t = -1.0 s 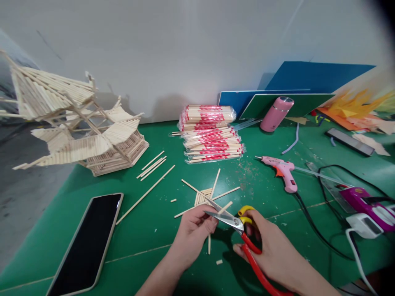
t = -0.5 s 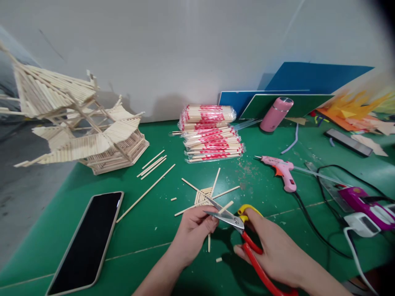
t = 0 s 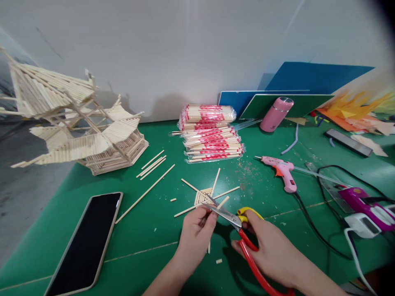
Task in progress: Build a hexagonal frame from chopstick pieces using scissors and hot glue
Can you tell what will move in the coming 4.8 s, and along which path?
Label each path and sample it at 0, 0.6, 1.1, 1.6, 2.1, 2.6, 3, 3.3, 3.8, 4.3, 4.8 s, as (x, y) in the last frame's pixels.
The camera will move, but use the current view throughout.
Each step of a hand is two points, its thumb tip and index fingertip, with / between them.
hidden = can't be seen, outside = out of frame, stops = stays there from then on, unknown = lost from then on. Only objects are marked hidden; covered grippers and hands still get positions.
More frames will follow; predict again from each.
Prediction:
left hand: (219, 213)/(222, 217) (219, 215)/(221, 222) (222, 220)/(220, 224) (222, 221)/(219, 222) (218, 214)/(221, 218) (220, 216)/(222, 220) (220, 215)/(222, 218) (217, 214)/(220, 220) (216, 209)/(217, 219) (218, 213)/(217, 217) (219, 212)/(217, 216)

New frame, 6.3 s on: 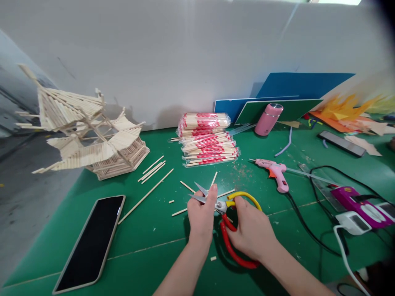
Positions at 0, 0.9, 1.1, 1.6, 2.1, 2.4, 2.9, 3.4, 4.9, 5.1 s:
red and yellow handled scissors: (230, 210) (229, 203) (233, 200) (250, 185) stops
medium-length chopstick piece: hidden hidden hidden hidden (198, 243) (167, 205) (165, 216) stops
short chopstick piece: hidden hidden hidden (174, 213) (210, 226) (222, 211) (214, 214) (213, 215) (211, 210) (211, 211)
hexagonal chopstick frame with spokes: (215, 200) (215, 200) (215, 200) (215, 200) (215, 200) (215, 200) (215, 200) (202, 195) stops
left hand: (215, 185)/(214, 201) (212, 182)/(209, 195) (209, 179)/(210, 187) (186, 213)/(187, 233) (206, 238)/(198, 245) (169, 208)/(168, 203) (200, 220)/(202, 215) (207, 217)/(212, 216) (207, 215)/(210, 216) (208, 216)/(210, 212)
right hand: (229, 219)/(233, 211) (232, 209)/(234, 203) (235, 206)/(238, 198) (254, 191)/(260, 180) (216, 223)/(212, 224) (228, 215)/(226, 213) (224, 215)/(219, 214) (221, 215)/(214, 214) (217, 211)/(217, 208) (219, 211)/(217, 210)

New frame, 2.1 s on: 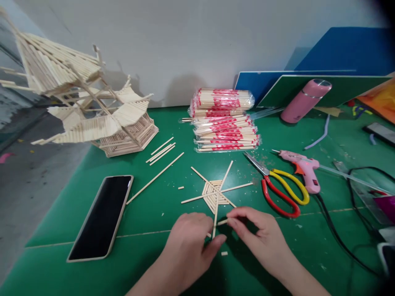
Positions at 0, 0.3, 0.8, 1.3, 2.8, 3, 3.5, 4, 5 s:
pink hot glue gun: (304, 165) (304, 165) (304, 165) (304, 165) (304, 165) (304, 165) (303, 164) (315, 159) (274, 219)
medium-length chopstick piece: (209, 235) (176, 190) (173, 201) stops
short chopstick piece: (224, 222) (237, 206) (229, 208) (226, 207) (224, 202) (224, 203) (227, 208) (224, 221) (224, 221)
left hand: (219, 234)/(209, 239) (178, 195)/(177, 189) (213, 214)/(216, 209) (220, 210)/(225, 209) (220, 208)/(222, 208) (221, 209)/(223, 204) (218, 207)/(222, 211) (214, 224)/(221, 224) (219, 228)/(222, 226)
right hand: (232, 220)/(227, 221) (245, 212)/(242, 208) (241, 211)/(234, 209) (236, 210)/(228, 208) (231, 205)/(231, 201) (234, 205)/(232, 203) (306, 178)/(316, 169) (311, 171)/(315, 175) (273, 242)/(263, 229)

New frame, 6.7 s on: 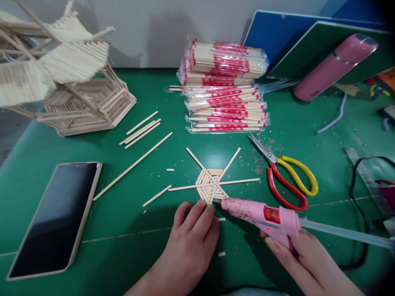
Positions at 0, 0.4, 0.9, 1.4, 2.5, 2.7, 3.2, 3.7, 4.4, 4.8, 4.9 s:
pink hot glue gun: (268, 217) (268, 216) (275, 217) (283, 217) (287, 221) (284, 222) (288, 221) (298, 193) (314, 157) stops
short chopstick piece: (221, 219) (221, 219) (221, 219) (221, 219) (221, 219) (221, 219) (221, 219) (221, 219) (223, 203) (215, 205) (215, 205)
left hand: (216, 229)/(220, 224) (216, 229)/(219, 224) (215, 230)/(219, 223) (214, 228)/(219, 224) (214, 228)/(220, 222) (214, 228)/(220, 223) (214, 228)/(219, 223) (214, 226)/(219, 221) (217, 204)/(217, 208) (210, 209)/(211, 204) (211, 210)/(211, 205)
right hand: (271, 245)/(260, 227) (271, 245)/(261, 228) (279, 244)/(268, 233) (284, 248)/(278, 244) (288, 252)/(284, 244) (287, 256)/(281, 240) (287, 252)/(281, 240) (294, 219)/(293, 217) (278, 190)/(281, 179) (224, 208)/(220, 209) (222, 208)/(218, 208)

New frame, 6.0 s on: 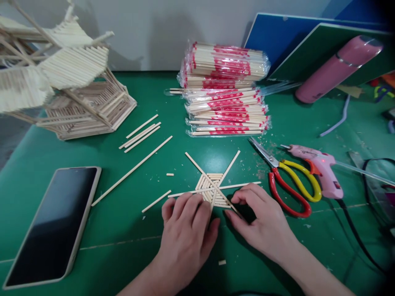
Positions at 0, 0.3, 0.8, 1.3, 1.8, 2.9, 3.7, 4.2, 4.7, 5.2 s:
left hand: (214, 216)/(213, 206) (217, 209)/(224, 193) (219, 205)/(226, 197) (212, 210)/(227, 196) (214, 208)/(226, 195) (216, 217)/(220, 209) (217, 204)/(226, 194) (218, 204)/(225, 195) stops

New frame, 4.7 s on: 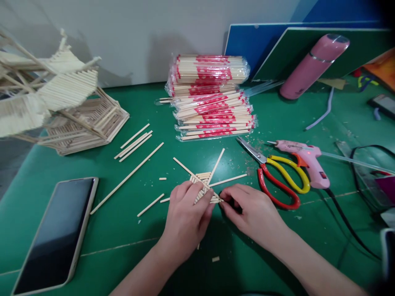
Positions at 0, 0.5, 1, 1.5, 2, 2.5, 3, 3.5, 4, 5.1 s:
left hand: (209, 203)/(215, 195) (210, 204)/(216, 193) (210, 204)/(217, 195) (211, 204)/(217, 195) (212, 205)/(217, 197) (211, 204)/(216, 196) (210, 203)/(216, 196) (203, 210)/(209, 194) (200, 210)/(210, 202) (201, 209)/(212, 203)
right hand: (226, 202)/(224, 202) (226, 204)/(224, 204) (226, 202)/(225, 204) (226, 204)/(224, 204) (226, 206)/(224, 207) (229, 206)/(223, 210) (226, 204)/(223, 209) (228, 206)/(224, 211) (228, 206)/(224, 210) (221, 203)/(221, 207)

